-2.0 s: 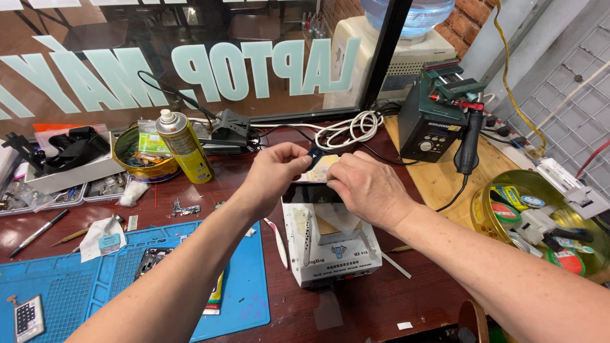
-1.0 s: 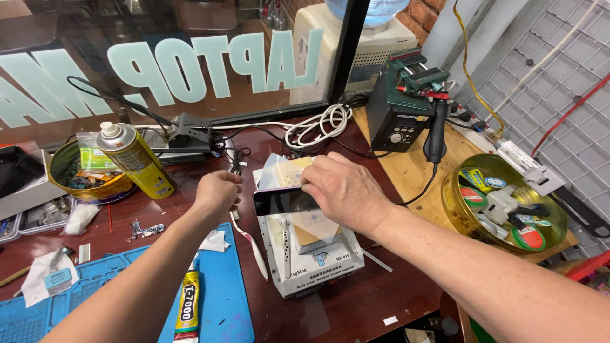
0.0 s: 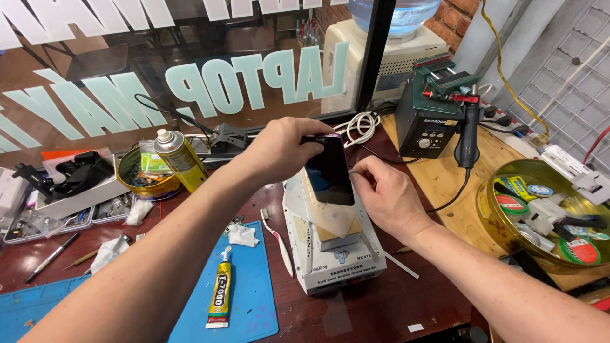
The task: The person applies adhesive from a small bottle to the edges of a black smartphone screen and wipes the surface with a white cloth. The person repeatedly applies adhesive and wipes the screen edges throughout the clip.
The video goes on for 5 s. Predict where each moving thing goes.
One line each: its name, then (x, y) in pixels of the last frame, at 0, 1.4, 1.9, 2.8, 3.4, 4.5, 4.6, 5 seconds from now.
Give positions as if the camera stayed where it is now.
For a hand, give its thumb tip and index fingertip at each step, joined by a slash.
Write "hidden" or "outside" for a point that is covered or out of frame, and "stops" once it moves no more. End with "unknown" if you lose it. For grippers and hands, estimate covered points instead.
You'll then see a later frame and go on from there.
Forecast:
black smartphone: (329, 171) (342, 177) (349, 179) stops
left hand: (319, 150)/(331, 132) (344, 158)/(354, 136) (345, 161)/(356, 143) (343, 157)/(351, 143) (344, 158)/(348, 147) (342, 157)/(348, 148) (343, 157)/(348, 148) (344, 161)/(348, 149)
right hand: (353, 176)/(356, 174) (362, 185)/(363, 184) (363, 186)/(367, 185) (361, 184)/(360, 185) (360, 185)/(364, 182) (359, 179)/(359, 180) (360, 178)/(359, 181) (362, 173)/(359, 175)

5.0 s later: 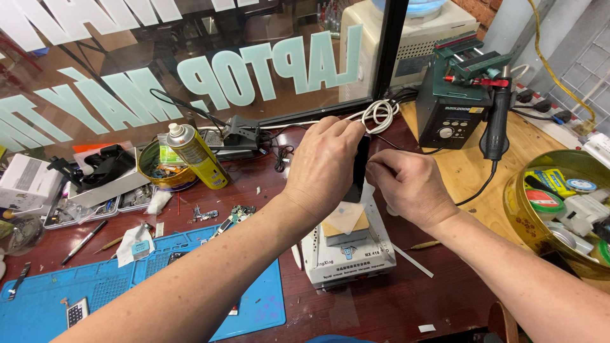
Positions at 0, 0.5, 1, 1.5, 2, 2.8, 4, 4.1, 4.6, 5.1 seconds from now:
black smartphone: (358, 171) (358, 169) (358, 168) (337, 159) (309, 157) (301, 159) (329, 149) (327, 150) (344, 147) (340, 181)
thin clear plastic strip: hidden hidden hidden (367, 119) (313, 134) (302, 137) (406, 243) stops
left hand: (350, 153)/(354, 139) (350, 152)/(356, 140) (351, 151)/(356, 142) (334, 141)/(330, 118) (298, 138)/(285, 120) (287, 140)/(276, 124) (314, 132)/(325, 106) (318, 132)/(329, 100) (328, 131)/(320, 102) (317, 184)/(323, 172)
right hand: (371, 165)/(368, 167) (373, 158)/(371, 153) (374, 128)/(370, 130) (376, 116)/(370, 117) (320, 134)/(324, 134) (308, 137)/(315, 138) (428, 237)/(434, 222) (412, 196)/(415, 180) (376, 135)/(371, 129) (369, 189)/(375, 176)

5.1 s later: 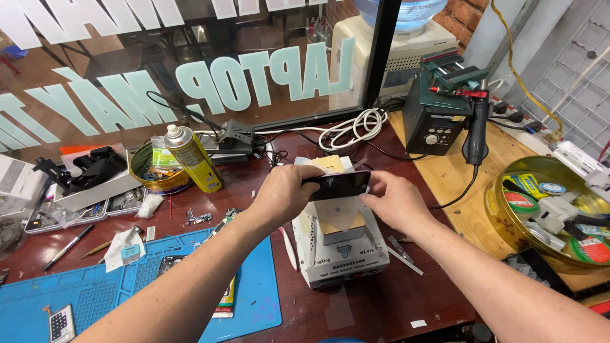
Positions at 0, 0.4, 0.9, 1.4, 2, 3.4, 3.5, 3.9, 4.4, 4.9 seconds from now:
left hand: (316, 187)/(321, 175) (331, 186)/(332, 169) (331, 188)/(330, 179) (327, 180)/(332, 171) (323, 183)/(330, 171) (327, 185)/(331, 177) (328, 183)/(330, 177) (330, 181)/(331, 176) (339, 180)/(336, 176) (336, 179)/(334, 176)
right hand: (364, 193)/(369, 181) (344, 172)/(342, 167) (343, 169)/(344, 166) (345, 173)/(342, 168) (347, 168)/(343, 166) (353, 170)/(355, 168) (353, 170)/(354, 169) (358, 172)/(350, 166) (354, 169)/(353, 165) (351, 168)/(351, 165)

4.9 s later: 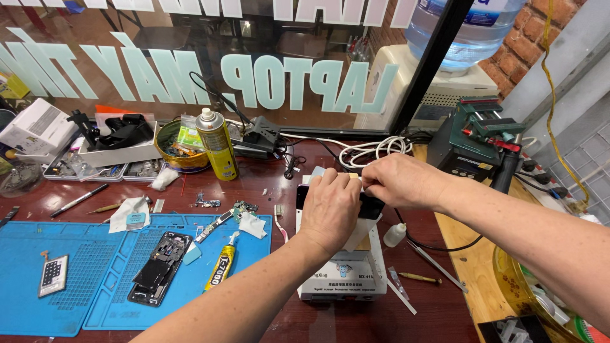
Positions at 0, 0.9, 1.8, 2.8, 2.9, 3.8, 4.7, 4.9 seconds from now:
small translucent dropper bottle: (395, 234) (395, 234) (410, 219) (429, 206) (423, 213) (406, 206) (405, 241) (401, 243)
right hand: (371, 190)/(371, 187) (431, 233)/(431, 219) (405, 223)/(409, 212) (427, 198)/(418, 194) (421, 203)/(413, 203) (400, 190)/(402, 208) (404, 249)/(413, 231) (408, 251)/(410, 227)

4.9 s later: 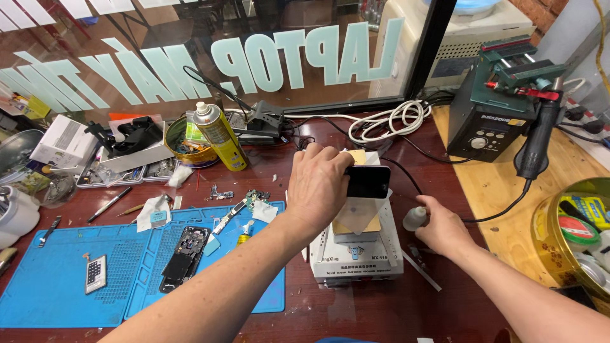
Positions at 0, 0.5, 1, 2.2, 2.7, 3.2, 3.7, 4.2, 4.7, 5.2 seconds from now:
black smartphone: (353, 181) (351, 185) (325, 159) (364, 167) (370, 167) (363, 168) stops
left hand: (345, 177)/(349, 167) (333, 183)/(328, 147) (319, 128)/(320, 108) (373, 140)/(370, 134) (377, 140)/(375, 135) (370, 135)/(368, 128) stops
right hand: (422, 226)/(422, 200) (367, 172)/(364, 163) (360, 172)/(359, 164) (374, 188)/(376, 190) (374, 199)/(380, 199) (377, 188)/(378, 187) (375, 186)/(376, 188) stops

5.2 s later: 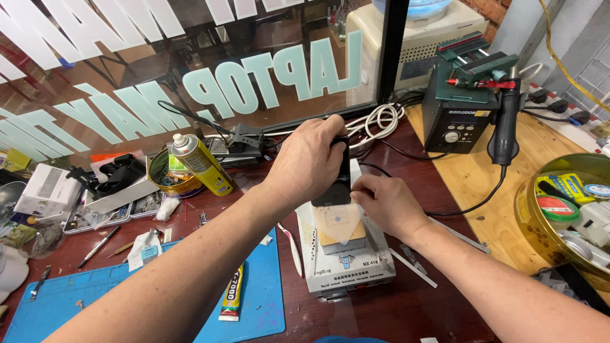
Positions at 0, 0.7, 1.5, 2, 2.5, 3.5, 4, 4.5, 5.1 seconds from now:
black smartphone: (337, 177) (335, 180) (341, 177) (305, 183) (312, 193) (299, 198) stops
left hand: (340, 145)/(337, 137) (338, 148)/(334, 139) (342, 149)/(337, 139) (273, 157)/(276, 154) (277, 173)/(274, 172) (329, 190)/(332, 185) (327, 192)/(332, 186) (328, 192)/(335, 185) (335, 196)/(333, 190)
right hand: (352, 194)/(355, 192) (354, 196)/(357, 197) (356, 197)/(359, 200) (360, 178)/(358, 175) (350, 179)/(347, 171) (351, 175)/(343, 173) (348, 177)/(340, 173) (351, 175)/(344, 174) (352, 184)/(349, 181)

